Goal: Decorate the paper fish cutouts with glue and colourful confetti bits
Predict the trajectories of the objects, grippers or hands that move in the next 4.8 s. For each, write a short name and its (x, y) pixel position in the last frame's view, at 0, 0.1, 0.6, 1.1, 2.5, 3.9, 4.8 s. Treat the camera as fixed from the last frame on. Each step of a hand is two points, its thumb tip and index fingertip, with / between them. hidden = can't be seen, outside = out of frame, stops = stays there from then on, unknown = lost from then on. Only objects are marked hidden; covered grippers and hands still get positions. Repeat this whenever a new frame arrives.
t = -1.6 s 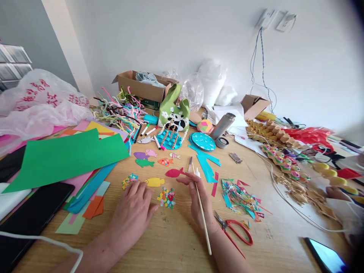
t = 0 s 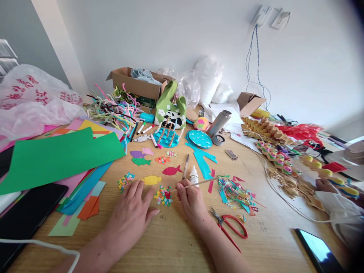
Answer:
thin wooden stick: (193, 184) (193, 184) (191, 183) (195, 180) (187, 174) stops
left hand: (154, 207)/(154, 188) (154, 207)/(154, 189) (154, 207)/(154, 189) (155, 207)/(154, 189) (155, 205)/(154, 188) (154, 209)/(158, 192) (155, 211)/(158, 195)
right hand: (178, 183)/(180, 196) (177, 184)/(178, 196) (174, 184)/(175, 196) (180, 180)/(179, 194) (173, 177)/(175, 190) stops

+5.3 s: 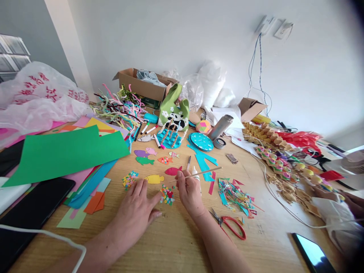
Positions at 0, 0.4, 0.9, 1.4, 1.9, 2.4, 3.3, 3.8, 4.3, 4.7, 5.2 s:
thin wooden stick: (195, 175) (174, 169) (181, 166) (190, 178) (197, 182) (190, 179) (186, 165) (169, 162) (166, 164) stops
right hand: (179, 172)/(175, 184) (161, 169)/(161, 179) (164, 166)/(163, 176) (176, 175)/(168, 190) (176, 180)/(172, 197) (177, 179)/(180, 193) (172, 165)/(170, 179) (157, 164)/(160, 176) (154, 166)/(158, 177) stops

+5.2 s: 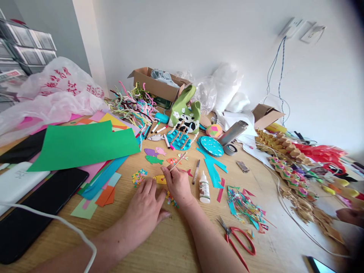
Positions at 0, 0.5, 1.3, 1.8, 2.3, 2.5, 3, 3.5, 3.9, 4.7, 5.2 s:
thin wooden stick: (175, 165) (174, 163) (177, 160) (175, 162) (188, 161) (187, 161) (191, 163) (188, 174) (188, 174) (192, 168) (180, 162)
left hand: (167, 211)/(163, 190) (161, 193)/(161, 188) (162, 191)/(161, 185) (162, 191)/(161, 185) (162, 191)/(162, 182) (163, 191)/(162, 182) (164, 196)/(163, 184) (164, 197)/(158, 189) stops
right hand: (163, 167)/(166, 177) (164, 166)/(166, 177) (165, 164)/(167, 176) (165, 163)/(168, 176) (178, 158)/(174, 171) (178, 158)/(174, 171) (180, 162)/(176, 175) (179, 172)/(178, 185) (178, 173)/(179, 185) (178, 166)/(175, 178) (167, 162)/(166, 173)

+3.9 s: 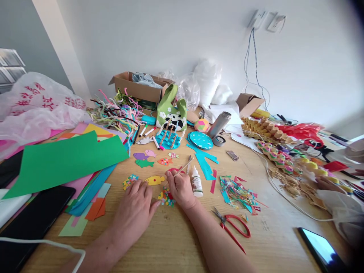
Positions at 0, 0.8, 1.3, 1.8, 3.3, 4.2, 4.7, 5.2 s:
thin wooden stick: (178, 172) (180, 166) (168, 162) (165, 164) (163, 165) (176, 158) (192, 174) (192, 177)
left hand: (158, 199)/(151, 193) (158, 199)/(152, 193) (157, 200)/(152, 193) (157, 200)/(152, 194) (145, 189)/(151, 186) (144, 190)/(150, 186) (144, 193)/(149, 192) (146, 194)/(151, 192)
right hand: (168, 172)/(170, 184) (166, 166)/(166, 178) (155, 164)/(156, 175) (153, 166)/(157, 177) (152, 166)/(157, 177) (165, 155)/(162, 168) (180, 171)/(176, 185) (178, 175)/(175, 190)

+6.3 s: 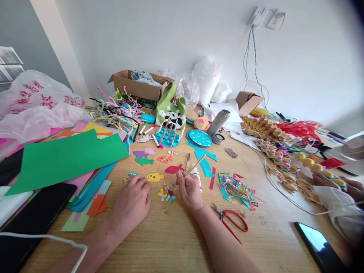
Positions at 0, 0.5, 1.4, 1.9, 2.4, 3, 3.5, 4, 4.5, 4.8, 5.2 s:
thin wooden stick: (189, 173) (188, 174) (187, 174) (186, 174) (183, 172) (185, 169) (169, 165) stops
right hand: (178, 173)/(177, 187) (175, 173)/(174, 185) (173, 173)/(173, 184) (172, 173)/(172, 183) (169, 174)/(173, 186) (170, 168)/(168, 179) (155, 167)/(156, 177) stops

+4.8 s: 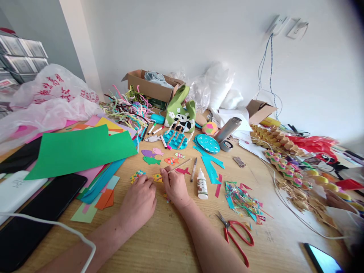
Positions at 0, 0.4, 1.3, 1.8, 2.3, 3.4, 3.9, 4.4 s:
thin wooden stick: (174, 168) (175, 168) (187, 164) (195, 161) (201, 175) (200, 176) (198, 176) (197, 175)
left hand: (152, 193)/(156, 190) (152, 191)/(158, 185) (151, 191)/(157, 186) (153, 189)/(158, 180) (154, 189)/(157, 186) stops
right hand: (162, 169)/(162, 179) (162, 168)/(163, 178) (175, 160)/(170, 171) (181, 158)/(176, 170) (187, 174)/(183, 187) stops

